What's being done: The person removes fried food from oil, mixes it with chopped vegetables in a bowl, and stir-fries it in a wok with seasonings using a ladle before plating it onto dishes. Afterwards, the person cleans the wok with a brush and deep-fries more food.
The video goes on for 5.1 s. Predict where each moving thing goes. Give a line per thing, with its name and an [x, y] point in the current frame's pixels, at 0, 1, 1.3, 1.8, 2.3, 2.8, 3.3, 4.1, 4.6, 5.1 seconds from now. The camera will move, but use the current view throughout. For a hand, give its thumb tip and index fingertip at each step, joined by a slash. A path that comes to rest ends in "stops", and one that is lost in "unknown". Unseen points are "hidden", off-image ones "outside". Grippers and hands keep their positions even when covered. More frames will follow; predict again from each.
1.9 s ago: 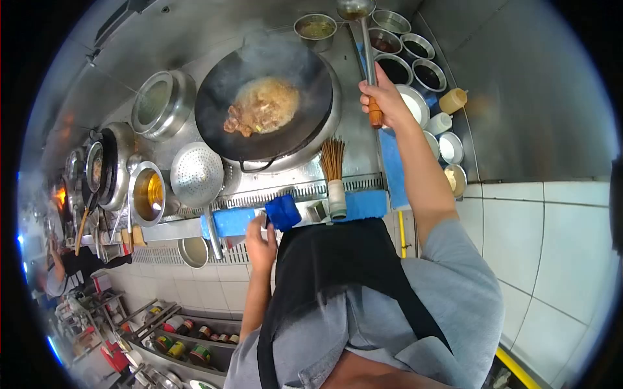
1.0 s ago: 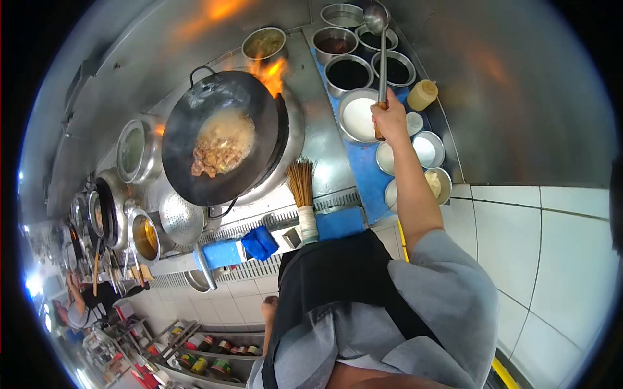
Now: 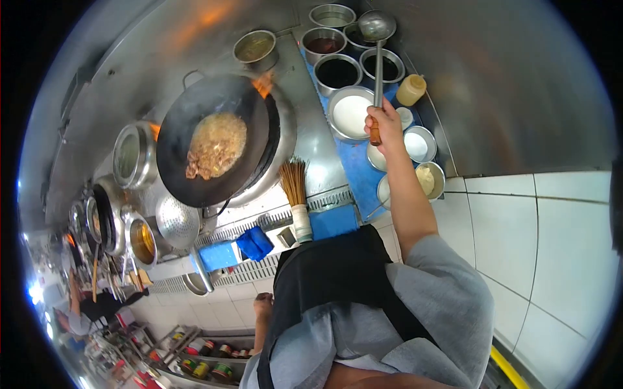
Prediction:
steel ladle with wooden handle: [379, 76] [215, 176] [213, 222] [217, 196] [209, 194] [216, 169] [264, 173] [405, 145] [397, 160] [263, 178]
left hand: [270, 292]/[268, 294] [242, 290]/[241, 288] [243, 296]/[243, 296] [252, 299]/[251, 296] [254, 298]/[254, 297] [246, 275]/[246, 273] [276, 223]/[275, 219] [357, 127]/[349, 119] [348, 114]/[342, 108] [203, 133]/[204, 128]
right hand: [370, 110]/[372, 96] [254, 211]/[244, 184] [265, 263]/[245, 236] [250, 238]/[247, 208] [257, 235]/[244, 208] [266, 203]/[245, 184] [321, 214]/[304, 190] [417, 224]/[422, 193] [414, 240]/[418, 208] [307, 228]/[299, 194]

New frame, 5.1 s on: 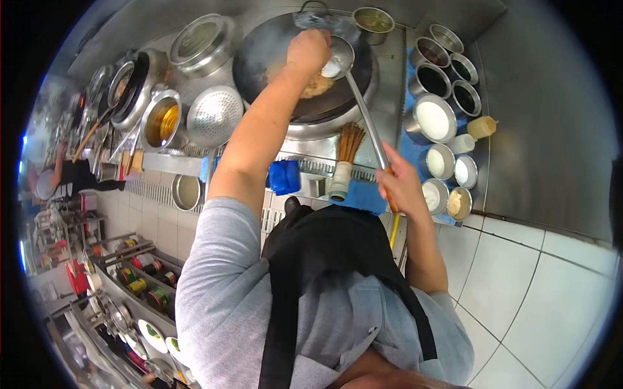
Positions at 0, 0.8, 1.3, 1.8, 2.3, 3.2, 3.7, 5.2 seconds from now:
black wok: [304, 70] [304, 70] [304, 70] [304, 70] [304, 70] [304, 70] [304, 70] [289, 84]
steel ladle with wooden handle: [364, 112] [310, 107] [312, 93] [332, 111] [310, 112] [330, 93] [325, 109] [295, 132]
folded blue cloth: [284, 177] [284, 177] [285, 181] [228, 246] [206, 275] [228, 242] [243, 213] [270, 145]
left hand: [324, 47]/[327, 45] [263, 179]/[254, 166] [280, 191]/[271, 181] [215, 252]/[219, 240] [192, 278]/[201, 266] [216, 239]/[223, 232] [232, 205]/[238, 199] [259, 134]/[264, 135]
right hand: [379, 173]/[382, 143] [323, 165]/[331, 138] [341, 138]/[337, 111] [355, 151]/[349, 121] [339, 158]/[330, 129] [335, 141]/[345, 114] [372, 159]/[360, 130] [335, 213]/[329, 178]

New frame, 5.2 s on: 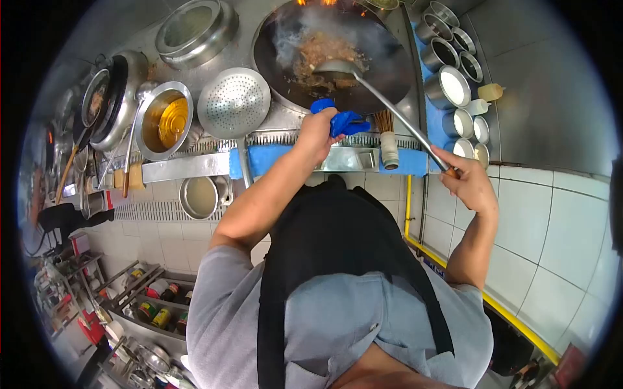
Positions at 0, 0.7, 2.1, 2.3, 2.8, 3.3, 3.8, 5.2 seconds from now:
black wok: [333, 58] [333, 51] [328, 60] [330, 47] [337, 44] [337, 66] [337, 68] outside
steel ladle with wooden handle: [387, 104] [378, 93] [392, 88] [398, 90] [385, 101] [378, 101] [415, 97] [204, 374]
folded blue cloth: [341, 120] [338, 107] [339, 122] [336, 99] [334, 116] [336, 139] [354, 142] [336, 363]
left hand: [335, 108]/[337, 109] [331, 99]/[334, 102] [332, 111]/[335, 110] [332, 89]/[334, 91] [331, 112]/[328, 111] [333, 129]/[332, 128] [352, 136]/[352, 135] [339, 363]/[332, 365]
right hand: [441, 175]/[432, 145] [424, 155]/[414, 127] [413, 155]/[417, 127] [411, 156]/[420, 129] [374, 146]/[382, 125] [382, 163]/[383, 128] [427, 160]/[423, 130] [239, 357]/[214, 347]

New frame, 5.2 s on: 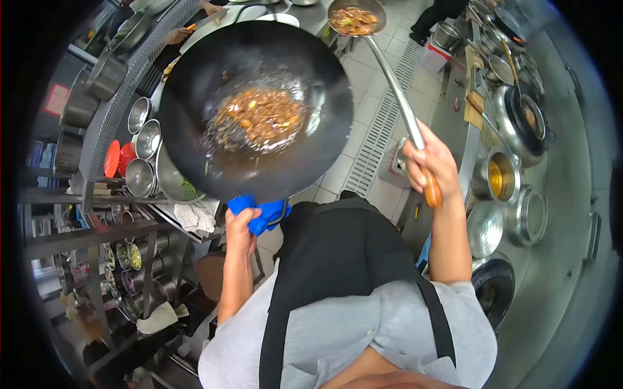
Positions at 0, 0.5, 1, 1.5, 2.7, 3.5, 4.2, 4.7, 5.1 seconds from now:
black wok: [257, 111] [231, 129] [235, 126] [253, 98] [380, 143] [359, 133] [330, 107] [340, 114] [336, 117]
steel ladle with wooden handle: [395, 88] [331, 24] [318, 19] [341, 10] [420, 188] [381, 162] [352, 125] [370, 147] [329, 115]
folded blue cloth: [261, 213] [296, 209] [308, 194] [301, 172] [360, 194] [336, 179] [304, 159] stops
left hand: [261, 217]/[255, 205] [289, 209]/[274, 202] [299, 194]/[289, 194] [293, 170]/[281, 165] [357, 186]/[357, 189] [335, 170]/[335, 173] [303, 149]/[305, 153] [308, 150]/[310, 154] [309, 151]/[310, 154]
right hand: [423, 166]/[411, 129] [350, 49]/[341, 34] [343, 45]/[333, 28] [361, 41]/[353, 27] [434, 233]/[430, 208] [406, 222]/[403, 190] [364, 200]/[372, 164] [362, 208]/[377, 182] [337, 183]/[347, 152]

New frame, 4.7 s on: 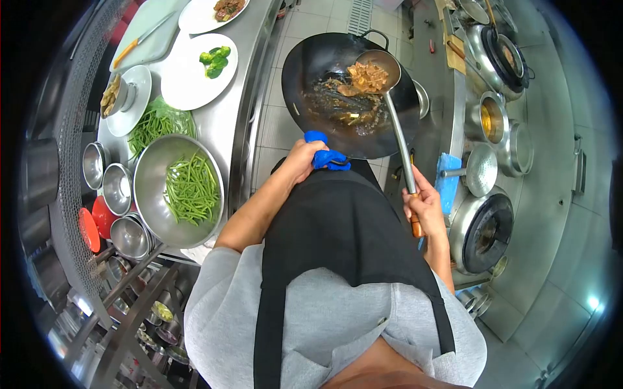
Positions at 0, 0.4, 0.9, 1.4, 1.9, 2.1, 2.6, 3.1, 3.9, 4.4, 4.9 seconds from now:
black wok: [350, 96] [347, 100] [332, 97] [334, 98] [345, 105] [353, 104] [375, 110] [351, 103] [346, 97] [372, 102] [347, 94]
steel ladle with wooden handle: [398, 131] [354, 106] [266, 81] [252, 78] [334, 77] [411, 111] [408, 164] [309, 69] [398, 95] [398, 144] [365, 38]
folded blue cloth: [328, 156] [326, 155] [318, 161] [320, 164] [327, 166] [338, 165] [366, 159] [347, 165] [334, 160] [363, 147] [344, 144]
left hand: [324, 145]/[326, 148] [325, 145]/[325, 147] [317, 153]/[317, 155] [318, 153]/[320, 157] [325, 159]/[325, 157] [334, 157]/[335, 156] [364, 151]/[364, 154] [344, 156]/[344, 157] [331, 151]/[330, 151] [360, 139]/[359, 142] [340, 133]/[341, 136]
right hand: [407, 198]/[410, 166] [389, 186]/[384, 145] [312, 131]/[299, 94] [295, 119]/[278, 84] [366, 135]/[360, 101] [427, 169]/[426, 139] [445, 206]/[430, 182] [361, 129]/[347, 93] [415, 149]/[412, 121] [430, 182]/[416, 159] [415, 108]/[398, 70]

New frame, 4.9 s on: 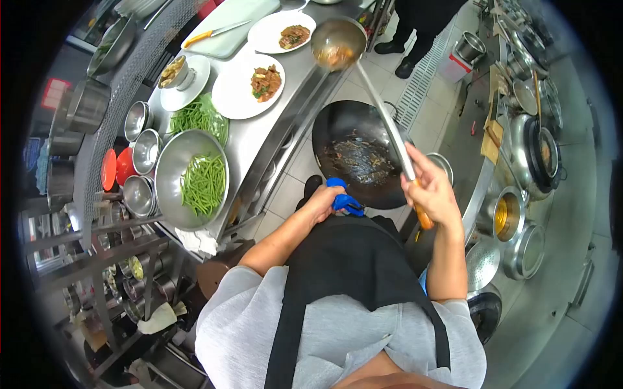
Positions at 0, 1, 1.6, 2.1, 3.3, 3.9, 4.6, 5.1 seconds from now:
black wok: [363, 155] [364, 117] [458, 196] [429, 192] [333, 151] [340, 150] [464, 221] [474, 334]
steel ladle with wooden handle: [380, 107] [366, 69] [458, 237] [434, 240] [314, 148] [276, 115] [433, 258] [437, 355]
folded blue cloth: [345, 199] [330, 163] [398, 232] [382, 239] [310, 193] [310, 199] [386, 237] [449, 317]
left hand: [344, 189]/[345, 191] [331, 153]/[332, 156] [401, 225]/[403, 220] [385, 232]/[382, 230] [313, 184]/[311, 188] [314, 189]/[319, 191] [395, 236]/[399, 230] [456, 315]/[455, 315]
right hand: [406, 186]/[404, 145] [369, 120]/[377, 96] [425, 290]/[442, 270] [409, 293]/[424, 273] [329, 246]/[337, 197] [307, 181]/[300, 144] [384, 299]/[382, 300] [399, 356]/[398, 353]

